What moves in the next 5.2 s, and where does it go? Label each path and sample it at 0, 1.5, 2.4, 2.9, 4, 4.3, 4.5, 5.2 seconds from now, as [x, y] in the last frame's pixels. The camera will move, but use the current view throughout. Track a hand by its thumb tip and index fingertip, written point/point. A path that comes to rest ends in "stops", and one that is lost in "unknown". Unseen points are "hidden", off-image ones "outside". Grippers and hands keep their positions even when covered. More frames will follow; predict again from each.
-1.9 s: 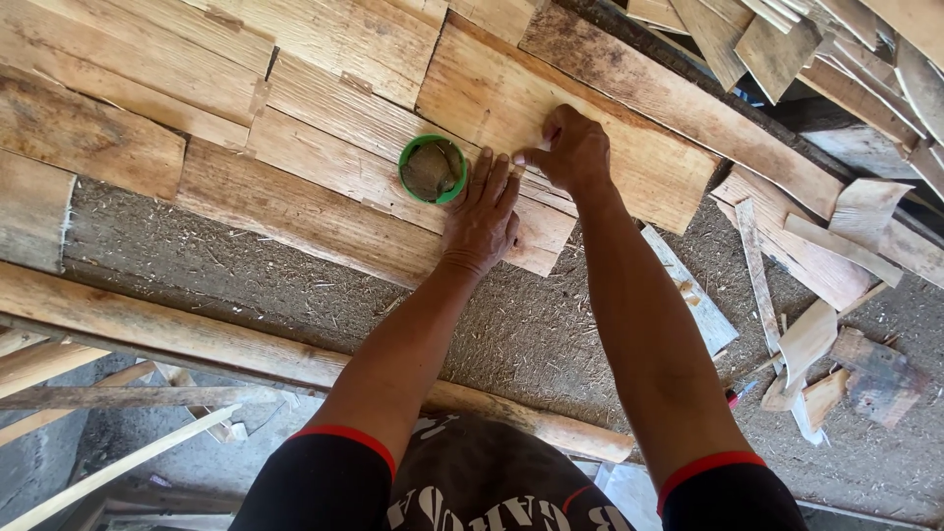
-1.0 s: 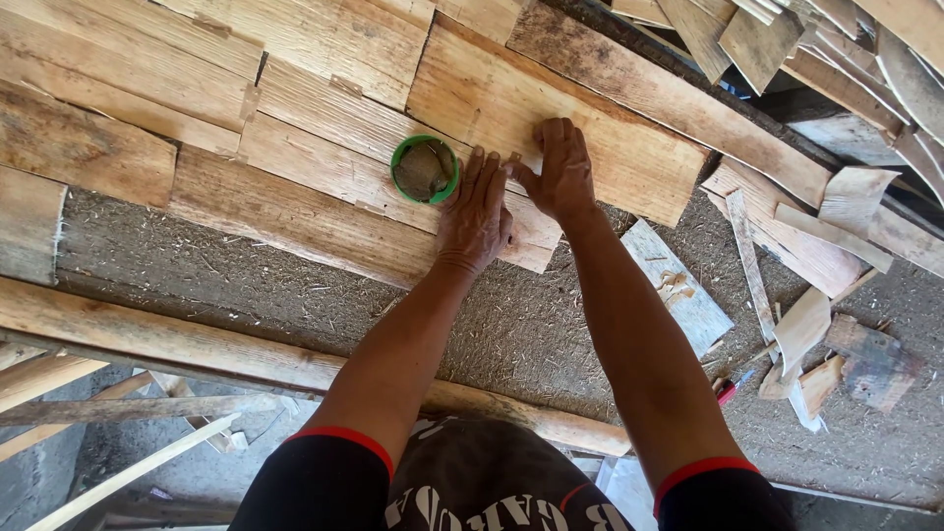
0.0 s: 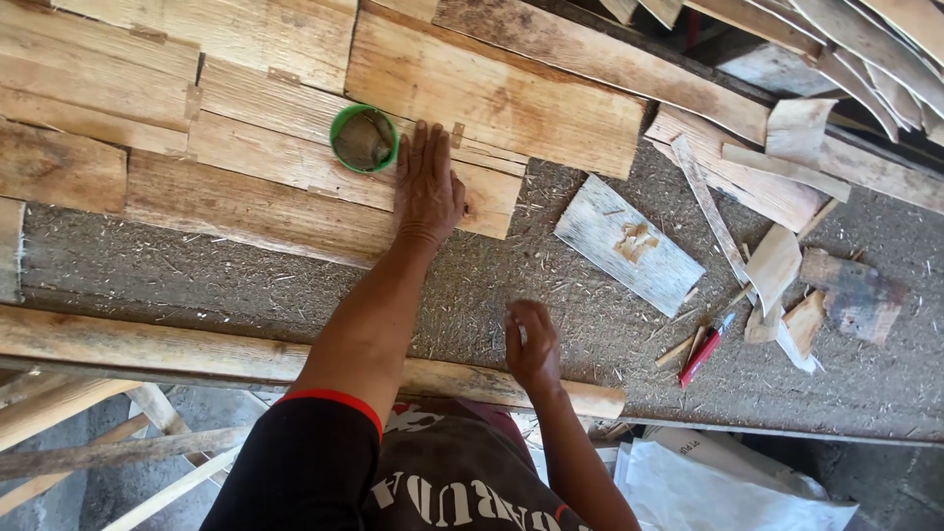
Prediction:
small brown paper tape strip: hidden [646, 263] [661, 296] hidden [377, 235] [350, 166] [344, 145] [378, 149]
left hand: [452, 173]/[442, 131] [403, 450]/[394, 447] [443, 464]/[431, 457] [534, 396]/[533, 390] [361, 237]/[356, 227] [323, 182]/[321, 152] [319, 168]/[308, 120] [366, 135]/[337, 130]
right hand: [513, 316]/[510, 305] [642, 280]/[643, 268] [673, 296]/[670, 294] [578, 391]/[576, 391] [396, 234]/[398, 231] [376, 164]/[381, 160] [362, 141]/[376, 132] [377, 144]/[399, 133]

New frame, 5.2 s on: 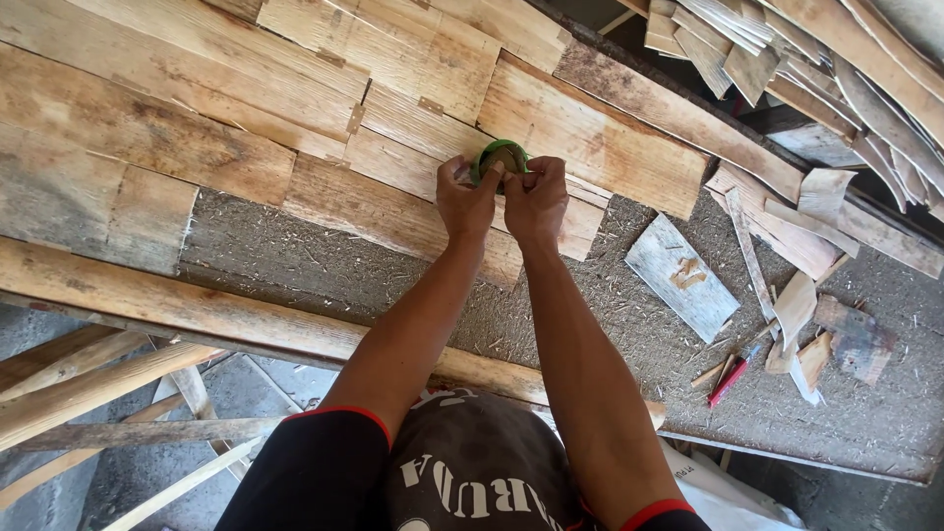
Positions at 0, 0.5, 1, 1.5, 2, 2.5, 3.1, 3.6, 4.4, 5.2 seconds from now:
green cup with sponge: [501, 162] [501, 162] [501, 162] [501, 162] [501, 162] [501, 162] [511, 175] [470, 167] [424, 133] [424, 133]
small brown paper tape strip: [506, 177] [518, 186] [505, 180] [498, 174] [502, 177] [513, 225] [557, 287] [558, 304] [566, 300] [586, 289]
left hand: [499, 165]/[464, 157] [495, 164]/[465, 157] [500, 172]/[492, 153] [495, 168]/[485, 138] [492, 170]/[475, 136] [513, 217]/[501, 178] [532, 202]/[474, 133] [491, 184]/[442, 127] [536, 206]/[532, 163] [612, 157]/[607, 101]
right hand: [510, 174]/[531, 167] [531, 191]/[549, 182] [516, 182]/[536, 168] [528, 215]/[509, 168] [521, 211]/[534, 180] [522, 230]/[520, 231] [565, 296]/[563, 298] [563, 313]/[561, 314] [574, 309]/[571, 309] [593, 297]/[587, 299]

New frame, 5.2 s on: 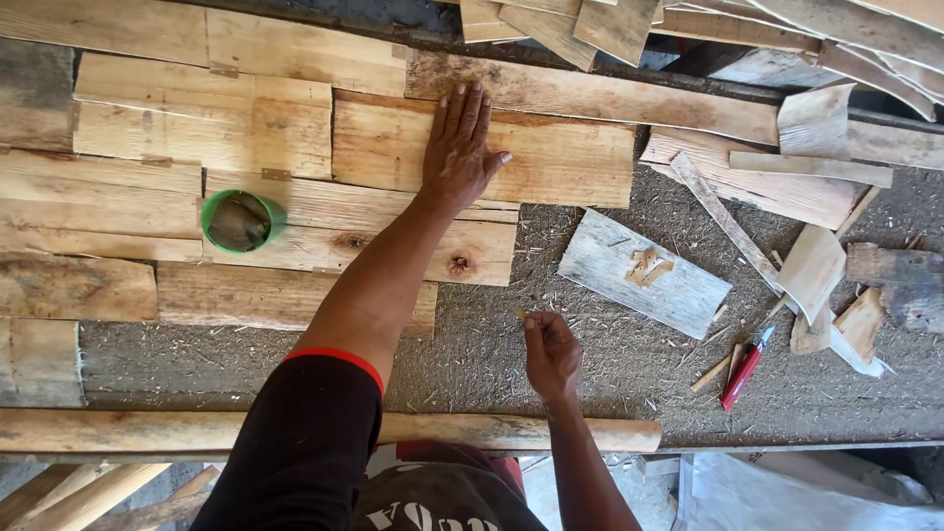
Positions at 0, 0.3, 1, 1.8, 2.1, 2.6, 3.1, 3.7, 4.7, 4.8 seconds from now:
small brown paper tape strip: [521, 313] [514, 260] [528, 113] [518, 120] [516, 121] [529, 115] hidden hidden [512, 113] [513, 113]
right hand: [529, 322]/[524, 324] [523, 266]/[518, 269] [528, 110]/[533, 116] [516, 115]/[530, 122] [513, 118]/[528, 123] [553, 128]/[541, 115] [523, 145]/[526, 116] [517, 152]/[509, 102] [514, 114]/[513, 110] [514, 115]/[516, 107]

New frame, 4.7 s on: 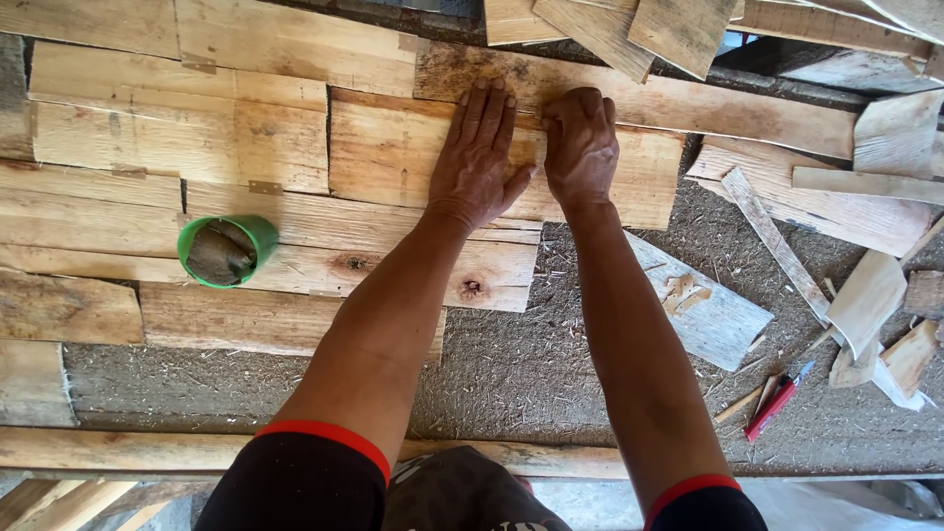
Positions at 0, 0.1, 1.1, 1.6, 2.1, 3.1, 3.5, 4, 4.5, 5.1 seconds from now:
small brown paper tape strip: [547, 115] [548, 115] [538, 118] [539, 117] [543, 105] [567, 111] [558, 121] [552, 117] stops
right hand: [549, 117]/[550, 113] [549, 117]/[553, 109] [539, 104]/[538, 103] [544, 103]/[542, 95] [540, 94]/[549, 95] [583, 114]/[582, 115] [557, 116]/[555, 113] [575, 117]/[570, 107] [552, 116]/[571, 106] [543, 109]/[574, 108]

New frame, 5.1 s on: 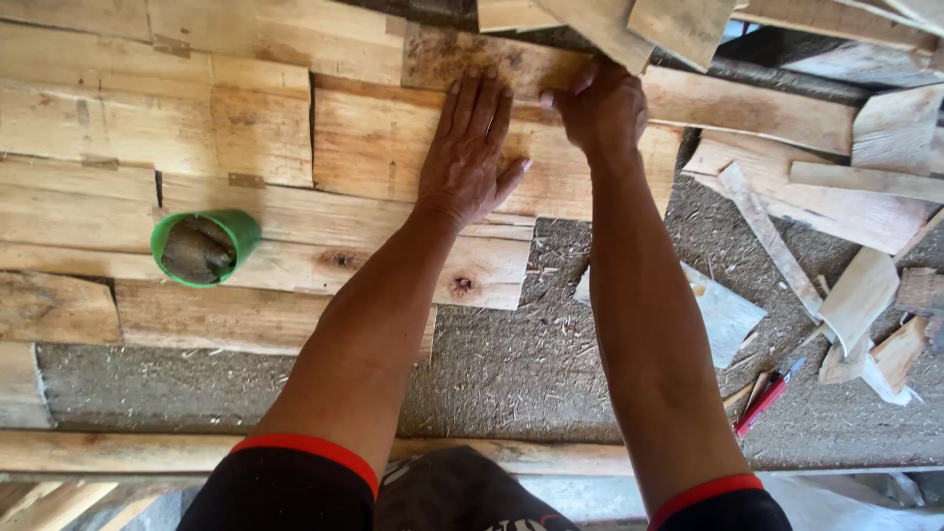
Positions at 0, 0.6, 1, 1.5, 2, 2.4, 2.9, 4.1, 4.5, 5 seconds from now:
left hand: [532, 155]/[506, 80] [528, 158]/[500, 81] [527, 157]/[498, 80] [528, 158]/[499, 80] [526, 157]/[499, 82] [526, 154]/[498, 78] [525, 155]/[496, 78] [538, 154]/[505, 72] [548, 164]/[519, 77] [465, 402]/[455, 360]
right hand: [544, 97]/[576, 96] [537, 91]/[585, 80] [548, 72]/[573, 80] [543, 88]/[577, 101] [523, 135]/[575, 95] [530, 96]/[573, 97] [549, 72]/[585, 85] [510, 312]/[526, 291] [516, 463]/[524, 455] [661, 347]/[651, 346]

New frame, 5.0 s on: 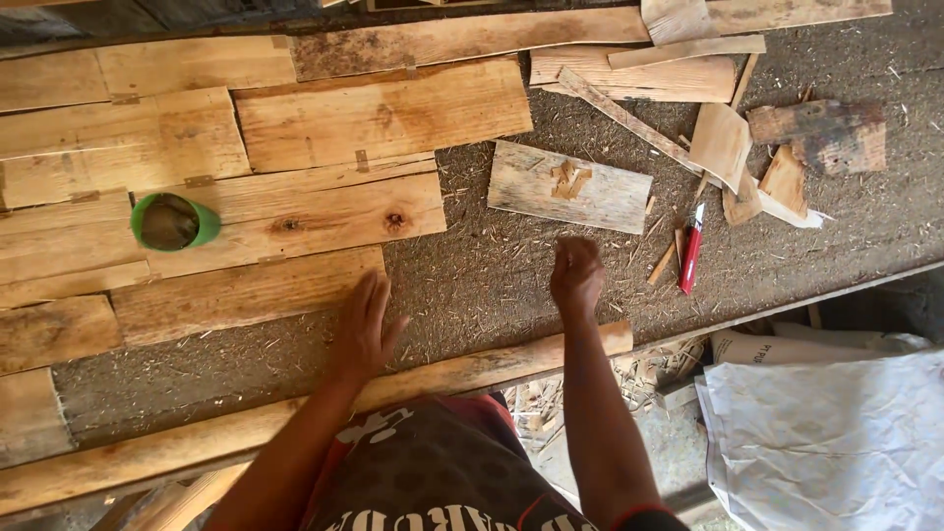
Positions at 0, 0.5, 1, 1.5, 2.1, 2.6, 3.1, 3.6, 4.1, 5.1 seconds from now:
small brown paper tape strip: hidden [591, 175] [601, 180] [434, 261] [281, 326] [176, 304] [118, 251] [147, 230] [166, 233] [124, 246]
left hand: [405, 316]/[383, 279] [361, 365]/[329, 335] [362, 359]/[328, 332] [396, 301]/[389, 277] [266, 329]/[272, 331] [157, 311]/[161, 304] [94, 266]/[87, 260] [144, 225]/[131, 232] [132, 225]/[131, 232] [116, 249]/[76, 232]
right hand: [565, 238]/[559, 242] [590, 198]/[586, 185] [611, 195]/[602, 194] [451, 256]/[439, 261] [291, 319]/[291, 293] [188, 298]/[189, 293] [138, 242]/[141, 221] [143, 233]/[150, 213] [165, 235]/[167, 221] [142, 242]/[139, 218]

